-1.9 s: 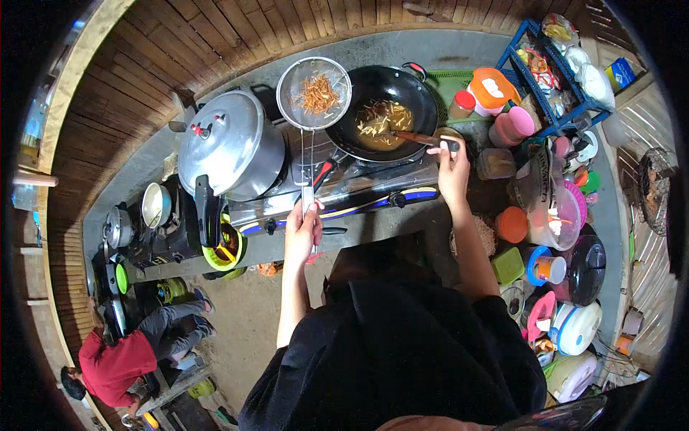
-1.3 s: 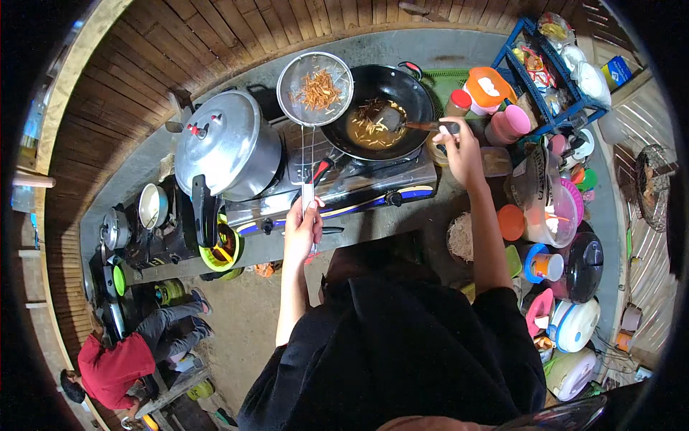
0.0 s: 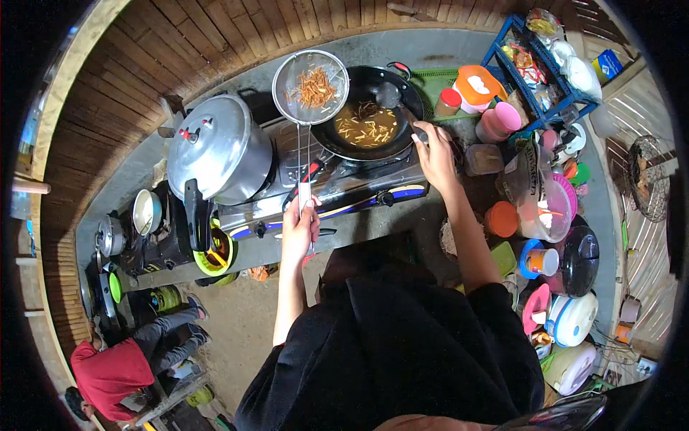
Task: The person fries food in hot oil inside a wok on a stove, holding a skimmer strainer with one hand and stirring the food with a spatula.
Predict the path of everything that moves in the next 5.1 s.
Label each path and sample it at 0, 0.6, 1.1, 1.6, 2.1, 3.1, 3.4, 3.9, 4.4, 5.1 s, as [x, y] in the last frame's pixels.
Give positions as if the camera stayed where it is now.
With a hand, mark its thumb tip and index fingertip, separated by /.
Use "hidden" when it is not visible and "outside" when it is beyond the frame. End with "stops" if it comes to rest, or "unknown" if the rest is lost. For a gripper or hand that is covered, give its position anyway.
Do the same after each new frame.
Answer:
metal mesh skimmer strainer: [310, 95] [299, 102] [315, 96] [311, 97] [306, 97] [291, 102] [295, 108] [308, 107] [316, 94] [322, 90]
slotted spatula with wooden handle: [405, 113] [417, 120] [418, 136] [403, 123] [413, 131] [387, 150] [371, 158] [388, 159] [414, 128] [409, 122]
left hand: [310, 197]/[318, 202] [307, 197]/[314, 201] [314, 192]/[322, 198] [311, 193]/[319, 198] [308, 193]/[315, 197] [278, 200]/[286, 204] [280, 197]/[287, 202] [295, 190]/[301, 195] [307, 176]/[312, 181] [315, 174]/[321, 180]
right hand: [418, 136]/[419, 123] [441, 135]/[444, 125] [435, 139]/[440, 129] [418, 121]/[426, 114] [432, 136]/[438, 128] [401, 190]/[406, 176] [383, 205]/[388, 189] [402, 200]/[408, 183] [422, 157]/[425, 143] [422, 153]/[424, 137]

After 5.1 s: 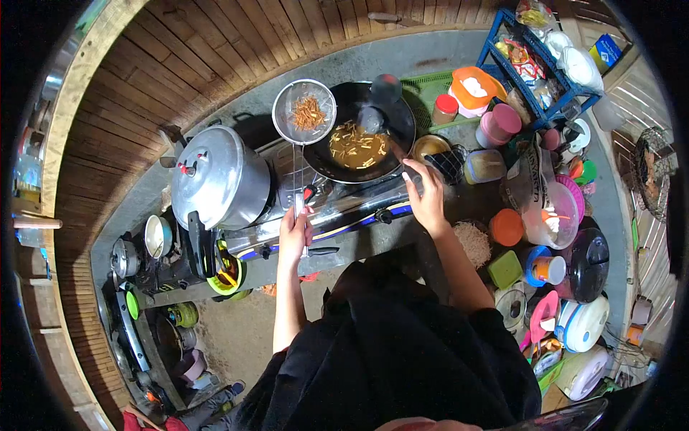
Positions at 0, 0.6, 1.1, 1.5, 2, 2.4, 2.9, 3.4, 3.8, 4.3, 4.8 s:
metal mesh skimmer strainer: [304, 120] [294, 116] [284, 114] [284, 113] [282, 120] [278, 122] [285, 117] [294, 118] stops
slotted spatula with wooden handle: [393, 144] [390, 150] [371, 134] [367, 163] [350, 154] [360, 168] [372, 144] [376, 143] [400, 140] [380, 165] [368, 173]
left hand: [305, 205]/[311, 209] [293, 198]/[301, 203] [278, 199]/[286, 203] [277, 197]/[283, 201] [276, 203]/[283, 208] [273, 207]/[279, 213] [282, 201]/[289, 205] [290, 206]/[298, 211] [299, 213]/[306, 216] [288, 209]/[296, 213] [284, 202]/[290, 206]
right hand: [409, 176]/[409, 159] [410, 181]/[410, 165] [384, 148]/[388, 134] [394, 162]/[401, 156] [375, 181]/[381, 168] [380, 196]/[388, 184] [392, 185]/[389, 163] [398, 171]/[398, 158] [419, 171]/[420, 156] [409, 189]/[411, 177] [396, 178]/[401, 169]

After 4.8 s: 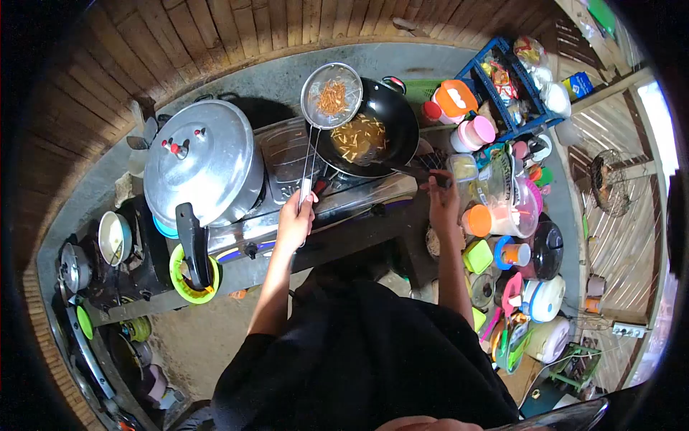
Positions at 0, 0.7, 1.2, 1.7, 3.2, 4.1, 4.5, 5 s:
metal mesh skimmer strainer: [329, 103] [315, 92] [315, 98] [316, 101] [319, 99] [328, 105] [333, 102] [336, 104]
slotted spatula with wooden handle: [402, 169] [412, 130] [377, 153] [417, 140] [444, 136] [431, 124] [415, 132] [415, 132]
left hand: [310, 193]/[315, 198] [303, 182]/[309, 189] [304, 184]/[310, 190] [303, 185]/[309, 191] [319, 192]/[323, 197] [336, 200]/[341, 206] [339, 198]/[344, 204] [343, 199]/[347, 205]
right hand: [431, 176]/[434, 169] [426, 143]/[431, 133] [408, 169]/[411, 160] [435, 147]/[440, 136] [454, 143]/[457, 138] [444, 129]/[446, 126] [433, 134]/[434, 131] [431, 140]/[432, 134]

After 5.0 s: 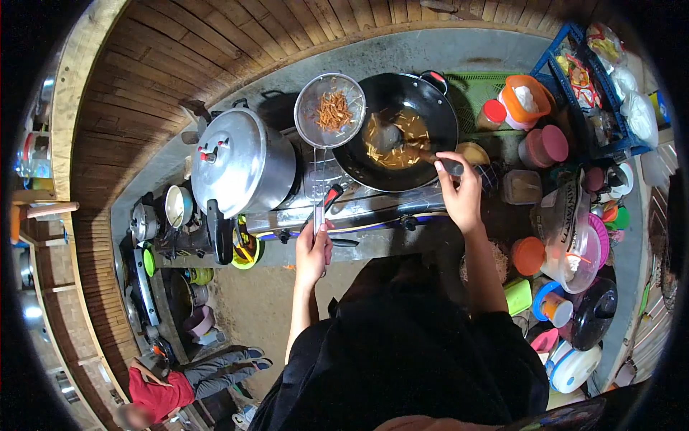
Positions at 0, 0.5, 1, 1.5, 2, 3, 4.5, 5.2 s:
metal mesh skimmer strainer: [328, 119] [324, 126] [322, 124] [311, 122] [308, 129] [308, 136] [317, 123] [314, 115]
slotted spatula with wooden handle: [418, 152] [437, 138] [420, 180] [401, 149] [401, 198] [423, 166] [431, 178] [426, 189]
left hand: [324, 220]/[332, 226] [322, 227]/[330, 232] [315, 224]/[323, 229] [297, 222]/[306, 227] [293, 219]/[301, 223] [300, 229]/[307, 232] [313, 222]/[321, 226] [309, 222]/[317, 226]
right hand: [439, 162]/[442, 154] [450, 151]/[457, 144] [445, 186]/[449, 178] [421, 170]/[427, 164] [423, 214]/[429, 209] [443, 186]/[449, 178] [452, 189]/[458, 181] [451, 204]/[456, 195]

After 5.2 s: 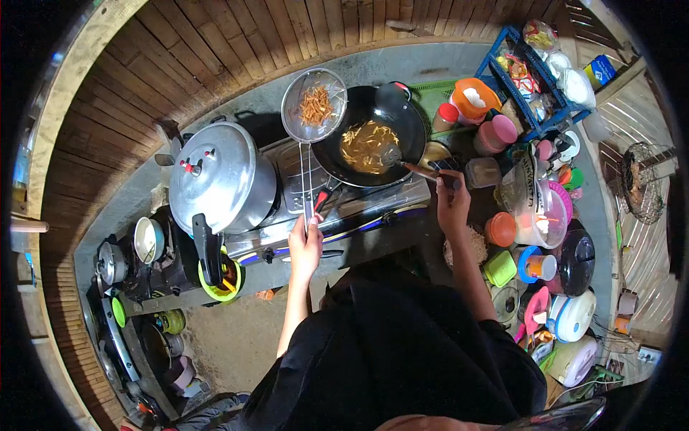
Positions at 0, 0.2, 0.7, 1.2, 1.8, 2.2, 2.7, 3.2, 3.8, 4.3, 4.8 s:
metal mesh skimmer strainer: [313, 113] [316, 112] [309, 108] [324, 104] [333, 118] [330, 125] [348, 127] [327, 102] [315, 98] [311, 101] [305, 107]
slotted spatula with wooden handle: [416, 169] [414, 153] [401, 173] [407, 160] [408, 167] [406, 165] [406, 162] [406, 160] [408, 159] [400, 157] [397, 148]
left hand: [313, 216]/[321, 219] [314, 214]/[322, 218] [312, 212]/[320, 216] [321, 206]/[328, 210] [332, 204]/[342, 207] [335, 198]/[343, 200] [348, 197]/[352, 200] [326, 193]/[333, 202] [318, 199]/[326, 207] [317, 204]/[324, 212] [316, 210]/[323, 217]
right hand: [440, 177]/[442, 170] [433, 164]/[436, 158] [433, 184]/[435, 175] [424, 173]/[427, 165] [428, 174]/[431, 166] [427, 170]/[430, 163] [428, 165]/[431, 160] [429, 164]/[432, 159] [429, 165]/[432, 159] [426, 164]/[427, 158] [423, 156]/[425, 147]

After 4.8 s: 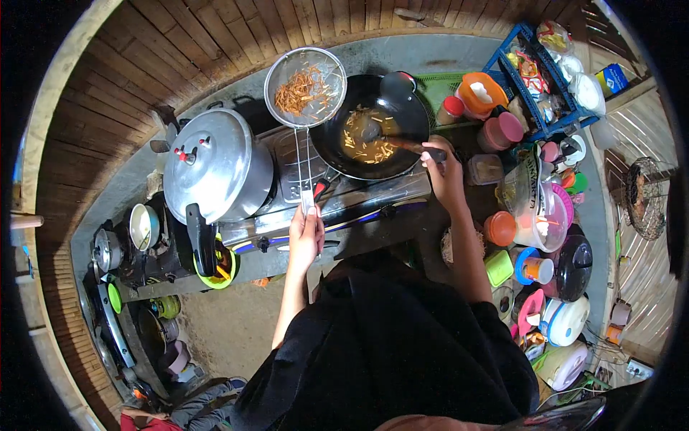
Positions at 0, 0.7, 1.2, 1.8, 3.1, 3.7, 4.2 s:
metal mesh skimmer strainer: [305, 96] [302, 102] [300, 107] [311, 106] [402, 106] [400, 104] [396, 103]
slotted spatula with wooden handle: [399, 142] [409, 157] [400, 153] [405, 149] [413, 151] [406, 152] [402, 148]
right hand: [427, 152]/[430, 143] [437, 157]/[439, 152] [430, 161]/[432, 152] [446, 169]/[445, 169] [449, 169]/[432, 171] [441, 169]/[432, 169] [441, 164]/[436, 168]

